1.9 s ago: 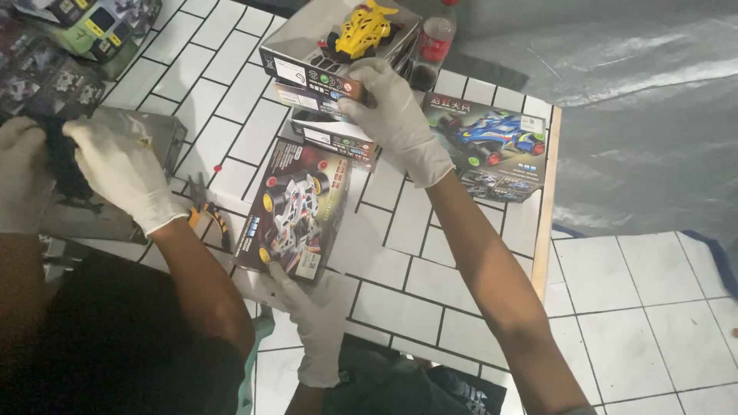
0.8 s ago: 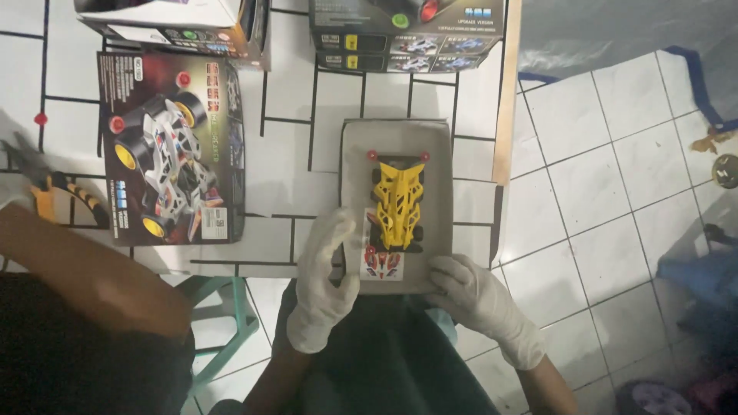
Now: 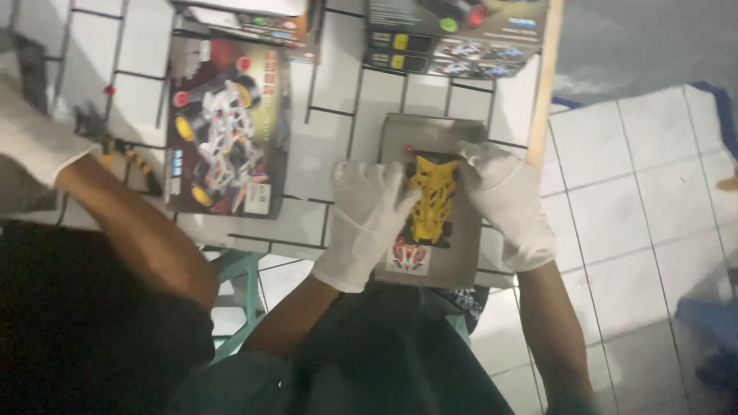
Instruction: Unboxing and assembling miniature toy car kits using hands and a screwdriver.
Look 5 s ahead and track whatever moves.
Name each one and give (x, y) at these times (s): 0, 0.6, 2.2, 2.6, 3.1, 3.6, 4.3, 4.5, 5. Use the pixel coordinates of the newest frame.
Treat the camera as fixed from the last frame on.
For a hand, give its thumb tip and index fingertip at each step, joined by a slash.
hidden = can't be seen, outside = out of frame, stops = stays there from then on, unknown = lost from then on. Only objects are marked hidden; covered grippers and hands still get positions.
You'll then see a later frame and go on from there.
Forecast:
left hand: (421, 196)/(397, 174) (435, 209)/(393, 157) (431, 203)/(402, 173) (433, 203)/(403, 169) (433, 205)/(403, 172) stops
right hand: (459, 158)/(460, 154) (454, 158)/(467, 168) (401, 146)/(406, 155) (404, 153)/(409, 147) (422, 146)/(426, 148) (418, 150)/(425, 156) (419, 170)/(426, 168) (416, 173)/(423, 168) (409, 166)/(426, 159)

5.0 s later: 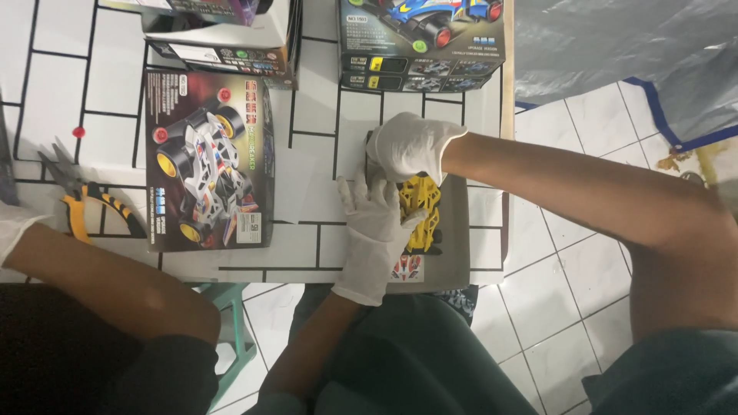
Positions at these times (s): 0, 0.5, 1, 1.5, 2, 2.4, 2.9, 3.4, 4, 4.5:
yellow car body shell: (420, 212) (419, 220) (423, 209) (423, 209) (424, 213) (422, 222) (434, 211) (441, 214) (432, 208) (436, 223)
black car chassis: hidden hidden (422, 211) (422, 213) (423, 216) (422, 225) (427, 206) (434, 205) (420, 192) (430, 210)
yellow rear wing: hidden hidden (424, 179) (424, 181) (426, 180) (424, 185) (440, 199) (447, 205) (435, 185) (442, 195)
left hand: (427, 210)/(392, 186) (407, 209)/(391, 189) (422, 205)/(392, 179) (423, 202)/(394, 179) (423, 205)/(396, 179) (415, 204)/(396, 180) (441, 219)/(413, 163) (455, 218)/(430, 189) (439, 213)/(423, 154) (429, 175)/(448, 163)
right hand: (393, 176)/(408, 167) (376, 173)/(399, 166) (390, 263)/(405, 262) (387, 260)/(398, 255) (387, 270)/(395, 260) (430, 203)/(430, 178) (448, 203)/(448, 191) (449, 193)/(458, 193) (452, 192)/(452, 166) (441, 199)/(439, 188)

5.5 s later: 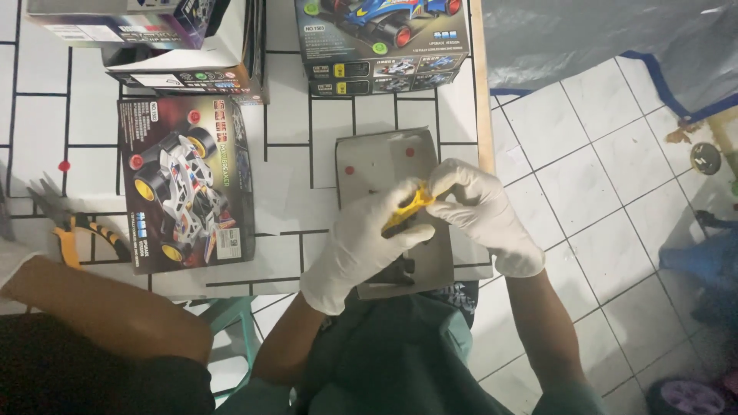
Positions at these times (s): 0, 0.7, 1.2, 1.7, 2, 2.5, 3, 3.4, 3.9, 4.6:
yellow car body shell: (404, 212) (403, 221) (399, 229) (408, 224) (398, 225) (300, 197) (394, 198) (360, 170) (382, 187) (382, 187)
black car chassis: (398, 265) (398, 265) (398, 265) (398, 265) (398, 265) (398, 265) (398, 265) (387, 237) (421, 253) (394, 235)
yellow rear wing: (424, 198) (422, 199) (413, 207) (429, 206) (426, 214) (446, 190) (397, 159) stops
left hand: (426, 227)/(408, 177) (408, 218)/(394, 180) (414, 232)/(398, 196) (409, 227)/(412, 193) (406, 242)/(400, 215) (316, 209)/(305, 194) (383, 207)/(372, 173) (372, 220)/(365, 198) (398, 235)/(375, 216) (395, 214)/(388, 225)
right hand: (422, 204)/(430, 192) (419, 223)/(411, 236) (408, 224)/(411, 243) (425, 231)/(422, 242) (422, 235)/(419, 244) (451, 212)/(454, 216) (405, 197)/(412, 165) (387, 242)/(388, 229) (419, 264)/(421, 263) (403, 262)/(397, 260)

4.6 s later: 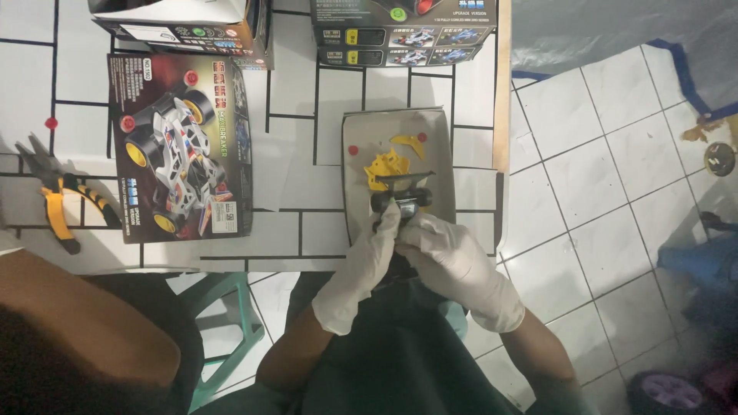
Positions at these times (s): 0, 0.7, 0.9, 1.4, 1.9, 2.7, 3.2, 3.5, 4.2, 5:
black car chassis: (400, 219) (377, 206) (395, 187) (348, 189) (392, 212) (379, 214) stops
black rubber tire: hidden hidden hidden hidden hidden (434, 213) (441, 223) (442, 237) (447, 277) hidden
thin metal axle: hidden hidden hidden hidden hidden hidden (415, 286) (419, 277) (423, 329) (414, 325)
left hand: (404, 197)/(393, 207) (384, 194)/(382, 188) (408, 218)/(389, 200) (381, 236)/(365, 214) (383, 244)/(372, 229) (383, 257)/(394, 232) (443, 212)/(439, 214) (440, 208)/(434, 209) (450, 278)/(446, 253) (426, 262)/(424, 245)
right hand: (406, 247)/(400, 245) (403, 244)/(397, 216) (419, 231)/(413, 209) (493, 220)/(487, 202) (405, 233)/(399, 228) (425, 221)/(426, 201) (429, 218)/(438, 210) (427, 210)/(432, 208) (450, 261)/(465, 249) (424, 269)/(428, 258)

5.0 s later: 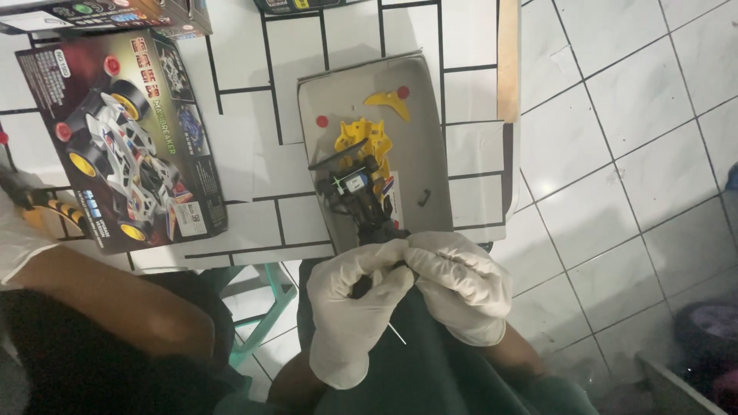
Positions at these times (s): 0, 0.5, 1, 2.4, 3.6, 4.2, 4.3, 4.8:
black rubber tire: hidden hidden hidden hidden hidden (396, 213) (391, 208) (398, 181)
thin metal axle: (397, 334) (407, 328) (413, 302) hidden (375, 179) stops
left hand: (405, 266)/(401, 248) (406, 257)/(405, 255) (414, 233)/(417, 224) (391, 276)/(377, 285) (422, 237)/(414, 235) (408, 228)/(398, 186) (394, 228)/(375, 172) (343, 180)/(306, 148)
right hand: (412, 265)/(413, 254) (406, 261)/(412, 249) (412, 232)/(428, 230) (414, 287)/(396, 273) (406, 239)/(409, 231) (436, 220)/(420, 220) (439, 208)/(412, 208) (387, 237)/(386, 229)

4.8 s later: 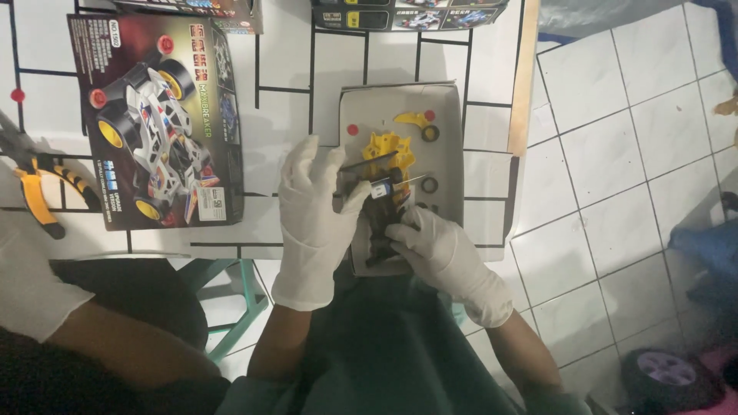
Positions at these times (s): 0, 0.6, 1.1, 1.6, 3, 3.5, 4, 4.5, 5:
black car chassis: (383, 207) (393, 191) (400, 189) (384, 145) (367, 190) (391, 230) (414, 247) (386, 231) (422, 253)
left hand: (367, 182)/(341, 147) (396, 219)/(388, 198) (409, 208)/(398, 184) (390, 151)/(387, 141) (358, 204)/(355, 186) (383, 219)/(379, 207) (400, 224)/(398, 208) (373, 207)/(369, 192) (410, 241)/(398, 201)
right hand: (395, 244)/(395, 236) (404, 246)/(400, 235) (391, 242)/(387, 238) (408, 221)/(406, 208) (427, 221)/(427, 195) (406, 234)/(413, 207) (445, 235)/(451, 224) (426, 220)/(420, 188) (394, 228)/(401, 209)

